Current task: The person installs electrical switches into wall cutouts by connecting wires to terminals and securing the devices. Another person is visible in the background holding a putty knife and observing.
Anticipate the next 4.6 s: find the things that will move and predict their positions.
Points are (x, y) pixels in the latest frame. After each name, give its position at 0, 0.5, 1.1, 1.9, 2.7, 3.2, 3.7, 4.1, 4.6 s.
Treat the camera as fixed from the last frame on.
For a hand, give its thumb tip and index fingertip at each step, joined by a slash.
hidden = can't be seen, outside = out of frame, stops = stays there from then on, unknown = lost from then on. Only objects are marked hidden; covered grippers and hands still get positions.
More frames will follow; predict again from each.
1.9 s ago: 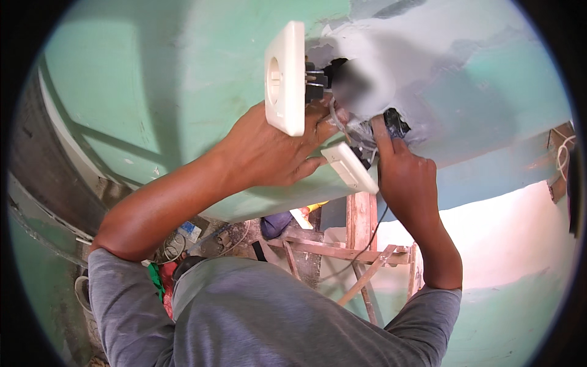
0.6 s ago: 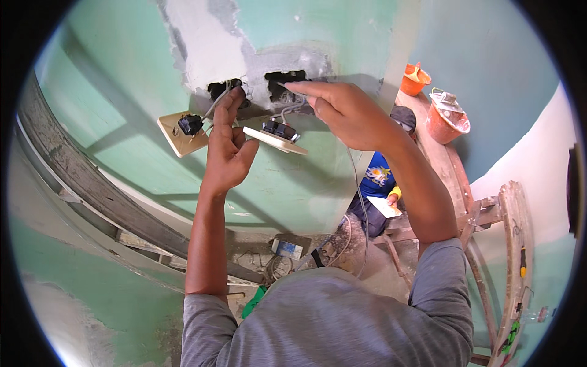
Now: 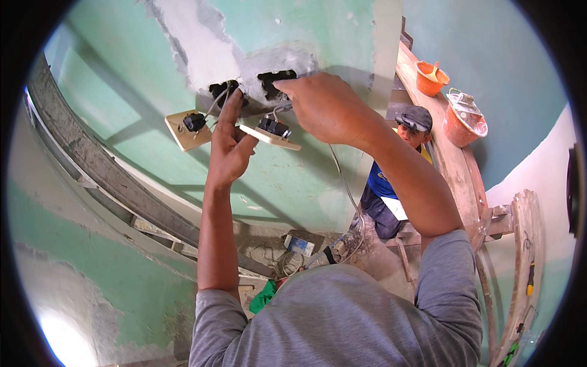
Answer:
length of grey wire: (338, 167) (333, 170) (281, 81) (363, 152) (299, 159) (268, 197) (277, 183) (291, 92) (290, 87)
left hand: (249, 137)/(237, 91) (252, 138)/(239, 90) (250, 142)/(245, 91) (256, 147)/(252, 89) (260, 164)/(267, 141) (244, 185)/(257, 179) (243, 172)/(250, 164) (263, 145)/(236, 129) (300, 139)/(248, 114)
right hand: (299, 104)/(292, 100) (292, 104)/(288, 94) (303, 91)/(305, 91) (294, 84)/(289, 78) (321, 177)/(316, 164) (282, 207)/(273, 196) (304, 198)/(290, 181) (324, 112)/(313, 100) (322, 102)/(313, 94)

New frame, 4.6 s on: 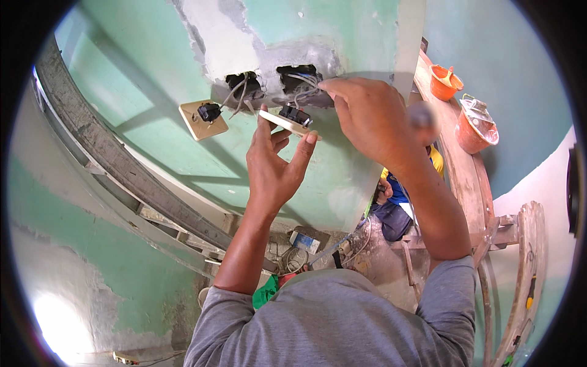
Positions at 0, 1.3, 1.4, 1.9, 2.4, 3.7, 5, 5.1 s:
white light switch: (289, 122) (291, 122) (292, 122) (297, 120) (303, 119) (283, 128) stops
length of grey wire: (308, 82) (380, 171) (380, 173) (380, 166) (367, 171) (372, 175) (308, 79) (305, 79)
left hand: (316, 135)/(264, 107) (319, 138)/(268, 103) (319, 138)/(267, 104) (325, 141)/(274, 100) (332, 144)/(272, 101) (287, 128)/(273, 85) (281, 121)/(275, 79) (280, 122)/(275, 80)
right hand: (340, 99)/(331, 90) (325, 91)/(312, 81) (324, 93)/(311, 80) (323, 87)/(311, 78) (330, 83)/(320, 74) (331, 78)/(331, 72) (317, 83)/(314, 78) (314, 84)/(313, 80)

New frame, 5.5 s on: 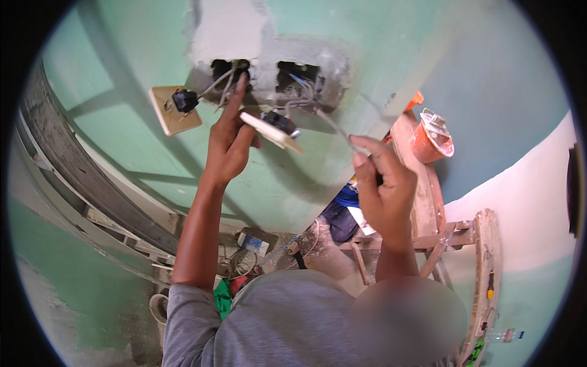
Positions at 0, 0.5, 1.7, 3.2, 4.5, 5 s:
length of grey wire: (338, 129) (293, 215) (274, 223) (236, 210) (328, 93) (316, 92)
left hand: (248, 124)/(242, 80) (278, 213)/(277, 187) (243, 207)/(256, 198) (213, 204)/(225, 194) (248, 154)/(238, 122) (246, 139)/(225, 105)
right hand: (359, 155)/(355, 144) (307, 231)/(302, 222) (294, 233)/(283, 227) (262, 234)/(260, 215) (368, 127)/(355, 98) (346, 129)/(340, 101)

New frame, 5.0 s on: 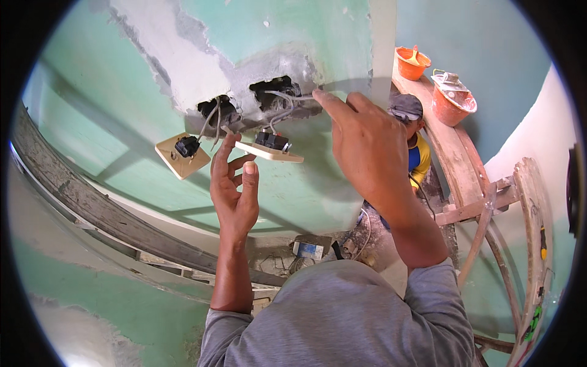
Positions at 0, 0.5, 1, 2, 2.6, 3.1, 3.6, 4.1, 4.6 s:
white light switch: (270, 150) (270, 150) (273, 149) (270, 146) (288, 141) (287, 145) (281, 144) (276, 144) (267, 148)
length of grey wire: (299, 97) (285, 94) (281, 93) (274, 88) (300, 87) (304, 94) (297, 94) (293, 94) (303, 83)
left hand: (252, 161)/(228, 135) (248, 152)/(232, 121) (257, 148)/(238, 113) (270, 149)/(242, 109) (286, 143)/(261, 104) (286, 151)/(262, 106) (284, 145)/(258, 106) (278, 142)/(257, 107) (260, 147)/(253, 114)
right hand: (341, 122)/(325, 97) (322, 117)/(310, 93) (314, 111)/(300, 93) (290, 91)/(294, 91) (305, 83)/(305, 76) (304, 83)/(308, 76) (300, 86)/(301, 80) (295, 86)/(293, 81) (324, 99)/(324, 94)

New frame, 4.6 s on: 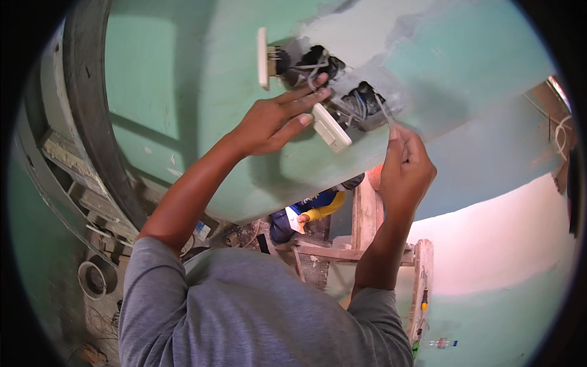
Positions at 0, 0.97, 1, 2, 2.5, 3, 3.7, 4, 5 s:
white light switch: (330, 128) (330, 128) (330, 128) (332, 129) (341, 131) (347, 133) (348, 135) (347, 134) (356, 133)
length of grey wire: (385, 113) (298, 197) (298, 197) (334, 164) (373, 129) (349, 131) (362, 115) (360, 121) (349, 191)
left hand: (309, 118)/(327, 91) (284, 179)/(283, 178) (285, 180)/(284, 179) (313, 131)/(287, 94) (346, 129)/(316, 88) (354, 124)/(326, 103) (360, 139)/(330, 108) (359, 143)/(333, 104) (344, 102)/(355, 116)
right hand: (392, 134)/(389, 130) (312, 207)/(290, 216) (309, 206)/(288, 214) (343, 192)/(340, 180) (376, 167)/(380, 150) (351, 162)/(357, 145) (358, 143)/(367, 125) (361, 130)/(366, 123) (366, 137)/(378, 130)

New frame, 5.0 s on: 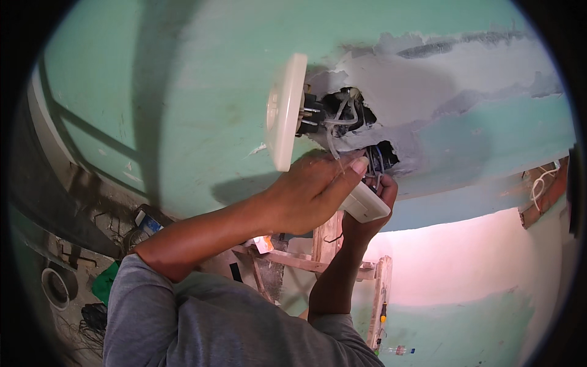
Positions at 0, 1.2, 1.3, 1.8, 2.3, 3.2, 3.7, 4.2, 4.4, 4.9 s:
white light switch: (364, 201) (350, 194) stops
length of grey wire: (334, 239) hidden hidden hidden hidden hidden (331, 239) (343, 242) (359, 178) (360, 167)
left hand: (362, 164)/(360, 167) (319, 155)/(329, 128) (315, 152)/(327, 123) (320, 146)/(344, 116) (315, 152)/(322, 143) (308, 149)/(348, 119) (318, 146)/(328, 129) (305, 144)/(307, 125) (313, 143)/(336, 107) (316, 140)/(344, 108)
right hand: (360, 183)/(374, 176) (376, 184)/(371, 173) (369, 189)/(365, 171) (350, 189)/(365, 153) (347, 195)/(366, 161) (357, 178)/(365, 152) (361, 187)/(364, 153) (364, 189)/(362, 164) (368, 219)/(365, 200) (373, 174)/(363, 168)

